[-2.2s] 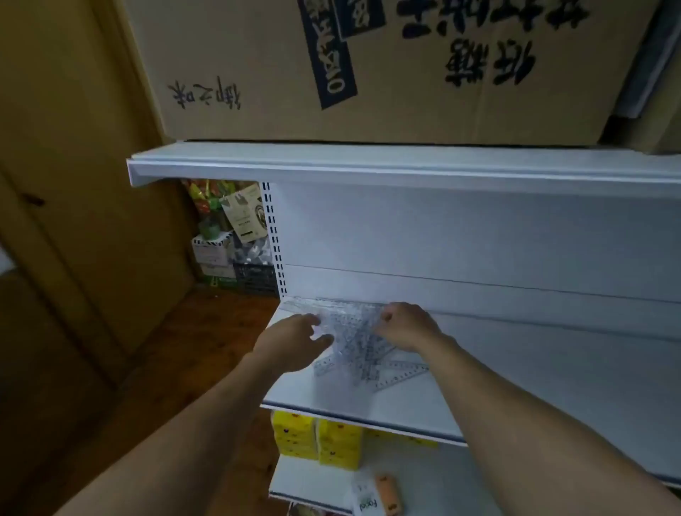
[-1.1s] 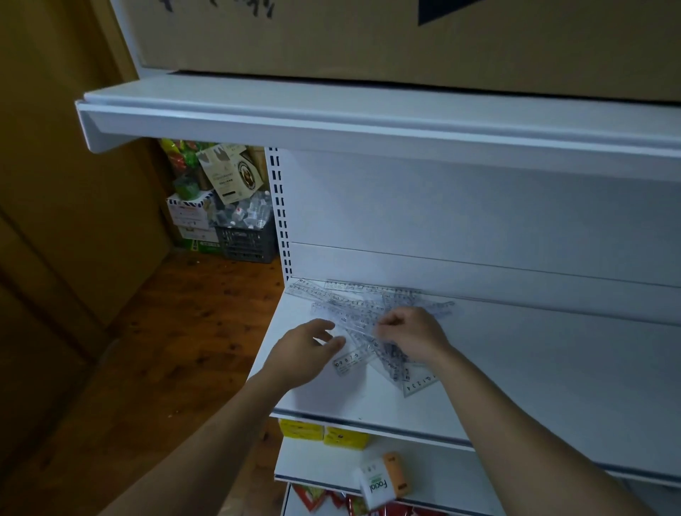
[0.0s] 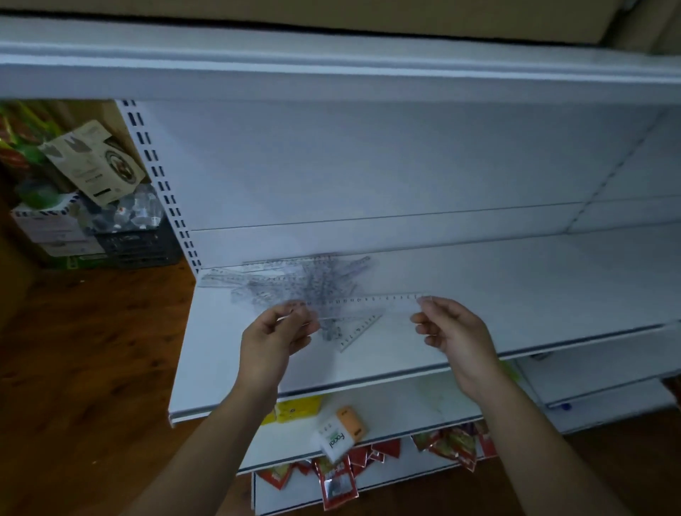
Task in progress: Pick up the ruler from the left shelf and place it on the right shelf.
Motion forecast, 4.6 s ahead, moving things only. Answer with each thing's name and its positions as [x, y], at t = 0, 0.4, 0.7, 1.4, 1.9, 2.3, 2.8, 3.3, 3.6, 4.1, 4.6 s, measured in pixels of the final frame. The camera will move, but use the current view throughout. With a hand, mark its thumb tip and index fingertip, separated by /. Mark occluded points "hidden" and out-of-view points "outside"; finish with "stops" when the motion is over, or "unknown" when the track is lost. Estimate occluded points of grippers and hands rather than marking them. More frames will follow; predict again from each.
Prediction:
small clear straight ruler: [364, 306] [562, 325] outside outside outside [674, 257] [654, 260] stops
left hand: [303, 311]/[307, 306] [496, 319]/[501, 318] [654, 333]/[656, 335] outside outside [646, 270]/[645, 254] [646, 263]/[618, 258] [640, 262]/[616, 257] [644, 262]/[616, 256] [647, 265]/[629, 254] outside/[628, 327]
right hand: [422, 303]/[416, 301] [635, 332]/[623, 332] outside outside outside outside outside/[677, 251] outside/[677, 251] outside/[678, 250] outside/[676, 234] [611, 274]/[586, 262]

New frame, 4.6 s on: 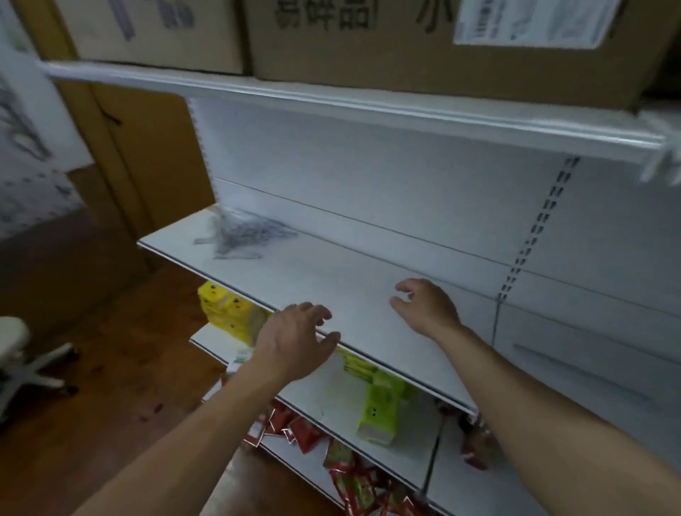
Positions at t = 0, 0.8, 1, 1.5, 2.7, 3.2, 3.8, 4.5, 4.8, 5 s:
clear straight ruler with bold numbers: hidden hidden hidden [217, 209] [223, 205] [283, 253] [455, 395] [603, 408] [594, 398] [598, 406]
left hand: [340, 331]/[330, 317] [208, 248]/[207, 239] [209, 237]/[208, 231] [204, 222]/[209, 218] [207, 199]/[216, 194] [263, 242]/[264, 236] [419, 361]/[419, 355] [534, 373]/[547, 358] [530, 381]/[540, 360] [528, 384]/[536, 365]
right hand: [390, 295]/[394, 285] [246, 233]/[252, 226] [231, 225]/[243, 217] [231, 222]/[233, 226] [239, 219]/[240, 216] [306, 272]/[315, 266] [511, 456]/[521, 457] outside outside [676, 457]/outside

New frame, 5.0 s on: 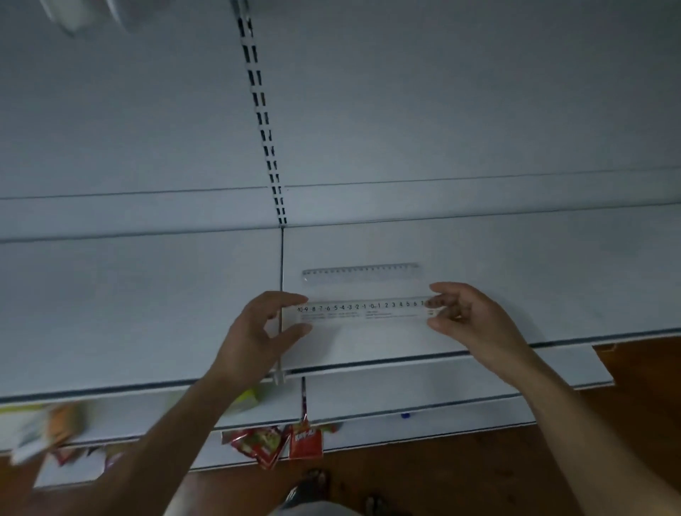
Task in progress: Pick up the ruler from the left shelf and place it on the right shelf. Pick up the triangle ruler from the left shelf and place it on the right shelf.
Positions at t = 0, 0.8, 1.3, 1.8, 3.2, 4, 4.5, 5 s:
clear straight ruler with bold numbers: [367, 311] [369, 331] [370, 332] [369, 332] hidden hidden hidden [368, 332]
left hand: [306, 324]/[306, 301] [312, 347]/[310, 320] [315, 346]/[310, 324] [315, 346]/[309, 319] outside outside outside outside
right hand: [429, 321]/[428, 289] [430, 337]/[425, 314] [431, 336]/[426, 316] [431, 331]/[428, 314] outside outside outside outside

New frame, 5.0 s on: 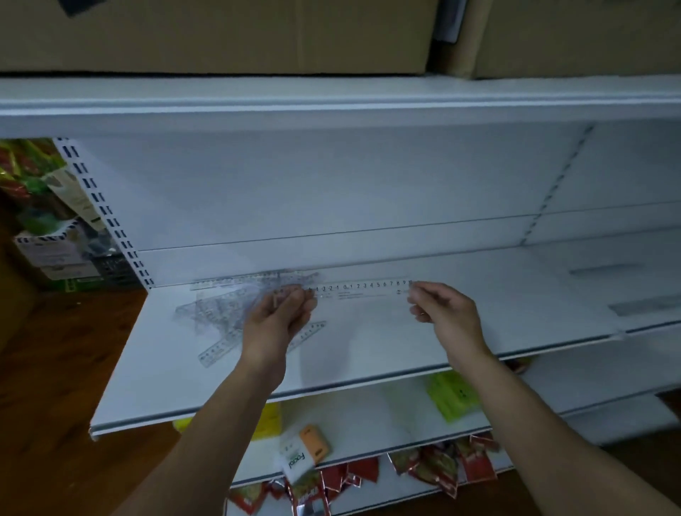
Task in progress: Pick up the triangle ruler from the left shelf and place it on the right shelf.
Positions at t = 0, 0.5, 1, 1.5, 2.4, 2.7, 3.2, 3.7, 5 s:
clear straight ruler with bold numbers: [356, 290] [624, 323] outside [672, 285] [662, 298] [657, 300] [655, 302] [663, 300] hidden
left hand: [300, 292]/[302, 289] [562, 329]/[556, 304] [637, 318]/[633, 300] [622, 299]/[624, 282] [633, 312]/[633, 293] [631, 314]/[622, 296] [626, 314]/[620, 296] [657, 304]/[628, 291] [373, 399]/[336, 389]
right hand: [413, 294]/[411, 285] outside outside outside outside/[680, 287] outside/[678, 287] outside/[678, 289] outside [350, 325]/[337, 310]

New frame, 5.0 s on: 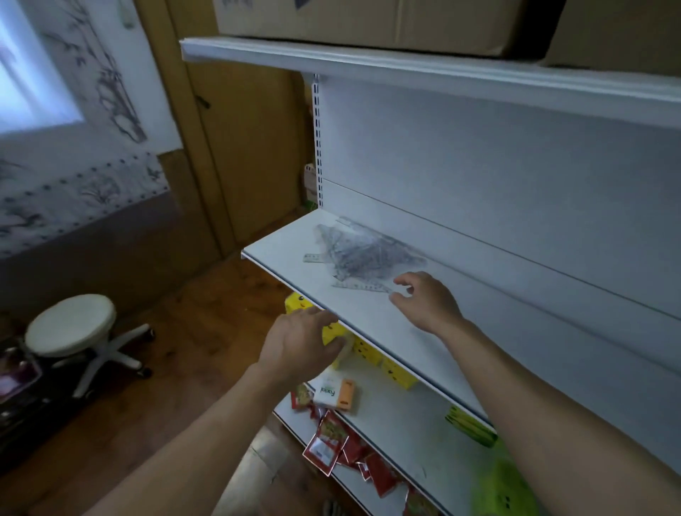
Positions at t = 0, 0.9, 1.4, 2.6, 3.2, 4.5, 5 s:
clear triangle ruler: hidden hidden [351, 235] [531, 376] hidden hidden hidden
left hand: [348, 335]/[339, 316] [327, 262]/[329, 253] [330, 247]/[334, 243] [508, 367]/[515, 359] outside outside outside
right hand: [391, 292]/[394, 279] [353, 260]/[359, 260] [379, 242]/[375, 241] [579, 435]/[571, 420] unknown

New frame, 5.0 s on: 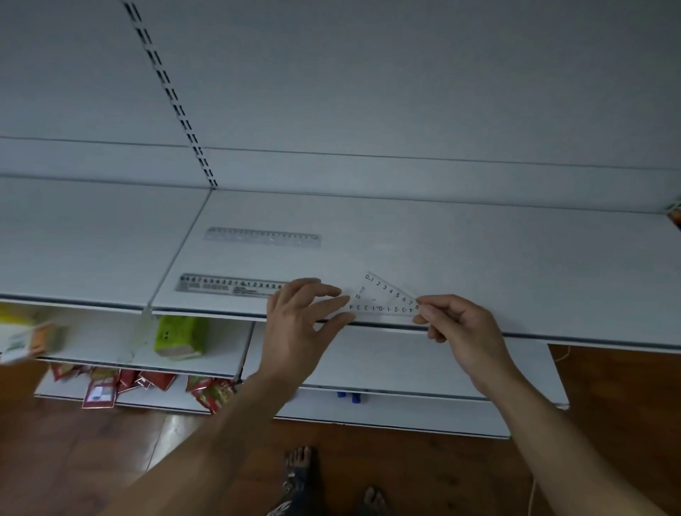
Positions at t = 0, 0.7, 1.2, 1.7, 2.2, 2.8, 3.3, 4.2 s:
left hand: [349, 310]/[346, 297] [349, 301]/[343, 298] [349, 302]/[343, 296] [338, 302]/[330, 288] [161, 316]/[158, 294] outside outside outside
right hand: [425, 309]/[416, 300] [417, 311]/[417, 298] [415, 312]/[415, 300] [421, 296]/[417, 286] [257, 266]/[255, 257] outside outside outside

